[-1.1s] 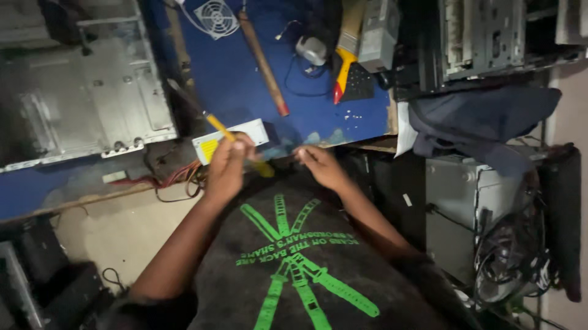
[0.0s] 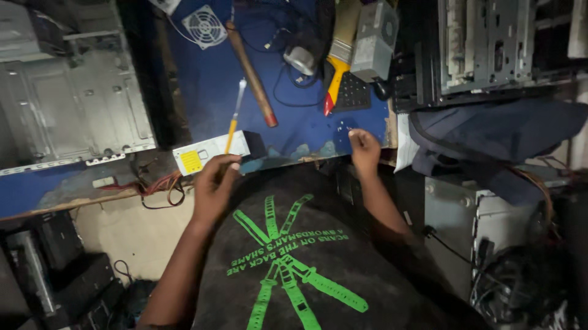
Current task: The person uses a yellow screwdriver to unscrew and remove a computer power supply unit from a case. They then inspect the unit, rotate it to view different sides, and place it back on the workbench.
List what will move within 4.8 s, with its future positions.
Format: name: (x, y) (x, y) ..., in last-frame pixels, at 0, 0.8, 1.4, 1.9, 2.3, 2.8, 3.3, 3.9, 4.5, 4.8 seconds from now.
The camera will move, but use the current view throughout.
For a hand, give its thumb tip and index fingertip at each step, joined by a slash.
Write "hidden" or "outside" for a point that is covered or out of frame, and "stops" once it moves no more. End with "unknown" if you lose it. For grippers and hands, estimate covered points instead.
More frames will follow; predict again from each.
long yellow screwdriver: (231, 136) (292, 146) (238, 128) (261, 132) (261, 163) (266, 169) (275, 163) (306, 158) (295, 162) (279, 164)
tiny silver screw: (351, 133) (295, 164) (246, 155) (199, 147) (157, 139) (163, 152) (184, 145) (232, 126) (224, 137) (206, 149)
left hand: (237, 167)/(238, 158) (288, 168)/(289, 158) (257, 161)/(259, 154) (163, 136)/(161, 133) (147, 145)/(149, 137) (155, 153)/(156, 146) (183, 150)/(184, 140) (232, 168)/(205, 129) (231, 164)/(210, 131) (230, 164)/(211, 133)
right hand: (346, 126)/(346, 124) (288, 155)/(278, 152) (250, 188)/(242, 173) (288, 174)/(280, 168) (298, 188)/(295, 185) (306, 193)/(302, 185) (330, 195)/(326, 174) (351, 192)/(351, 173) (335, 192)/(336, 172) (318, 186)/(319, 169)

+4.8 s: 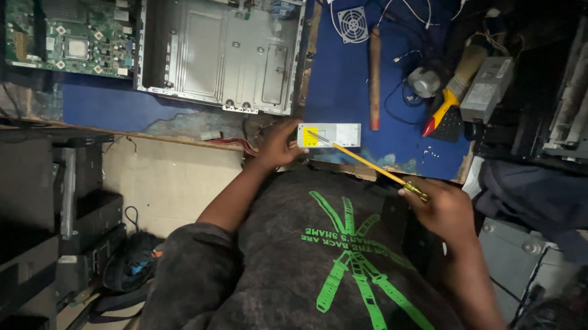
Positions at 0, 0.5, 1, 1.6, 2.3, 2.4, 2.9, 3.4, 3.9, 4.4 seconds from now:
long yellow screwdriver: (368, 164) (364, 154) (364, 153) (354, 134) (332, 128) (334, 127) (332, 128) (335, 128) (327, 132) (350, 131)
right hand: (402, 194)/(408, 179) (402, 179)/(407, 164) (401, 178)/(406, 165) (392, 144)/(390, 134) (361, 131)/(365, 129) (361, 127)/(363, 122) (355, 123)/(358, 117) (368, 134)/(367, 121) (356, 142)/(357, 136) (372, 145)/(378, 129)

